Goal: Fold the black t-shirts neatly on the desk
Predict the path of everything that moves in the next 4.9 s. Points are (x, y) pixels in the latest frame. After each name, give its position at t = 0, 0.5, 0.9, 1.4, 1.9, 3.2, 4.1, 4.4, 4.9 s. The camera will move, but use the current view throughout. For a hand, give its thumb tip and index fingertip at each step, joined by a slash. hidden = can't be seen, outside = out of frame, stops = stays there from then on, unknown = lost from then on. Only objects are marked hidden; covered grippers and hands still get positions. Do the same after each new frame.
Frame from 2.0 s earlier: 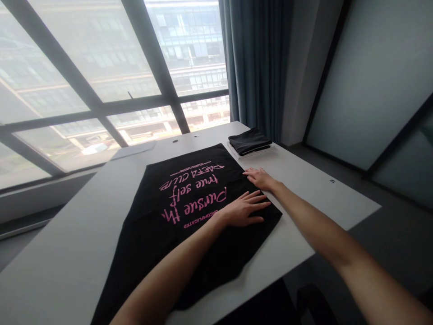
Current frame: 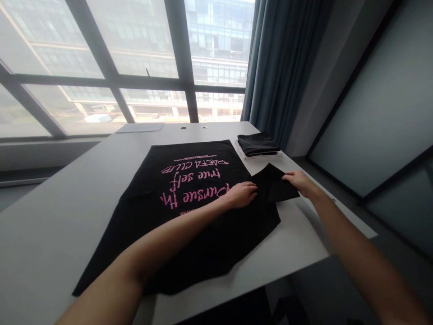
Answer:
left hand: (257, 194)/(260, 189) (258, 192)/(256, 180) (258, 204)/(260, 191) (259, 220)/(263, 204) (229, 173)/(236, 177) (229, 199)/(236, 188) (240, 216)/(244, 201) (230, 196)/(236, 188) (171, 187)/(177, 182)
right hand: (280, 179)/(280, 178) (271, 168)/(272, 167) unknown

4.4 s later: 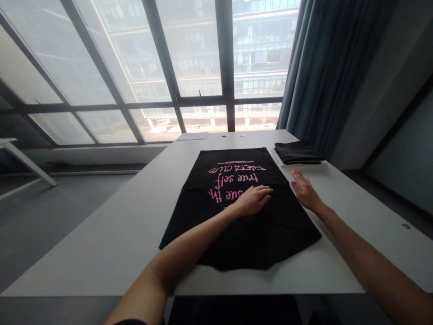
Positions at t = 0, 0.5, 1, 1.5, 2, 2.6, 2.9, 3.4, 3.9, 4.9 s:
left hand: (270, 197)/(276, 191) (221, 182)/(224, 179) (201, 190)/(201, 184) (200, 196)/(196, 187) (212, 201)/(210, 189) (290, 232)/(293, 214) (327, 271)/(324, 234) stops
right hand: (292, 182)/(289, 171) (293, 177)/(288, 169) (282, 186)/(279, 176) (278, 190)/(276, 181) (276, 194)/(275, 182) (278, 194)/(274, 184) (281, 192)/(276, 183) (280, 195)/(274, 186) (290, 184)/(288, 180) (283, 187)/(280, 182)

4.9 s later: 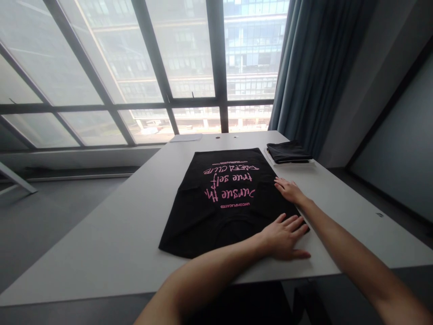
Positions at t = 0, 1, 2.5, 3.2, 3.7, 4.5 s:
left hand: (313, 257)/(311, 225) (313, 258)/(310, 225) (305, 236)/(313, 214) (191, 264)/(198, 249) (194, 260)/(201, 254) (190, 248)/(196, 243)
right hand: (275, 184)/(272, 181) (272, 189)/(267, 179) (272, 192)/(268, 183) (283, 231)/(274, 220) (287, 245)/(278, 238) (289, 235)/(283, 235)

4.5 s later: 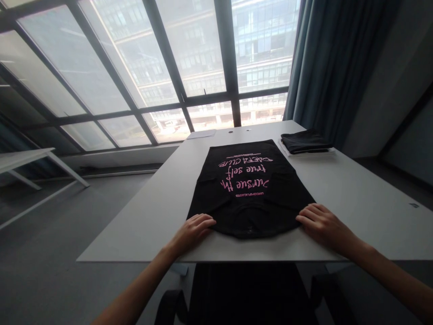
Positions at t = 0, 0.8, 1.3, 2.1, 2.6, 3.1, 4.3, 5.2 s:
black t-shirt with pink lettering: (246, 181) (246, 185) (246, 185) (246, 176) (246, 175) (246, 173) stops
left hand: (210, 229)/(215, 225) (202, 246)/(209, 246) (203, 213)/(207, 212) (219, 178)/(216, 180) (214, 176)/(210, 180) (216, 172)/(212, 175) (247, 180)/(244, 173) (205, 171)/(203, 170)
right hand: (303, 221)/(297, 221) (320, 239)/(311, 240) (309, 201)/(302, 201) (275, 169)/(274, 172) (278, 167)/(281, 170) (274, 164)/(277, 167) (253, 174)/(254, 168) (281, 161)/(281, 160)

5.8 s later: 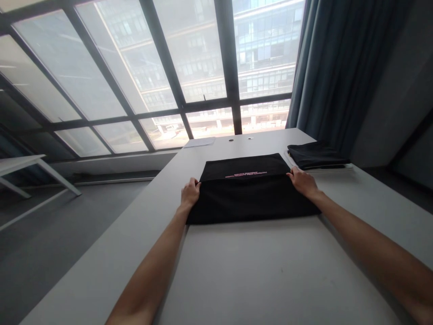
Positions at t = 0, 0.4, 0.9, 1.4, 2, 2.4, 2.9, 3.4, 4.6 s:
left hand: (200, 183)/(198, 184) (204, 186)/(202, 183) (255, 204)/(254, 193) unknown
right hand: (288, 174)/(291, 173) (287, 178)/(291, 176) (257, 196)/(256, 187) (289, 194)/(292, 186) (290, 196)/(292, 188) (291, 196)/(292, 188) (290, 197)/(292, 189) (298, 193)/(298, 188) (285, 199)/(284, 190)

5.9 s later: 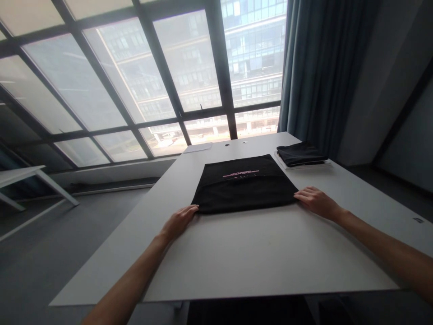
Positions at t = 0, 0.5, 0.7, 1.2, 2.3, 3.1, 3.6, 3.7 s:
black t-shirt with pink lettering: (243, 185) (243, 190) (244, 199) (247, 221) (243, 199) (245, 197) (244, 195) (244, 193)
left hand: (193, 214)/(199, 209) (183, 226)/(192, 225) (179, 241)/(187, 239) (162, 282)/(171, 285) (162, 213)/(158, 196) (202, 186)/(199, 184) stops
right hand: (302, 199)/(294, 199) (311, 208)/(303, 207) (322, 219)/(312, 217) (353, 258)/(337, 255) (327, 188)/(321, 181) (279, 172)/(278, 171) (278, 166)/(277, 165) (278, 167)/(277, 166)

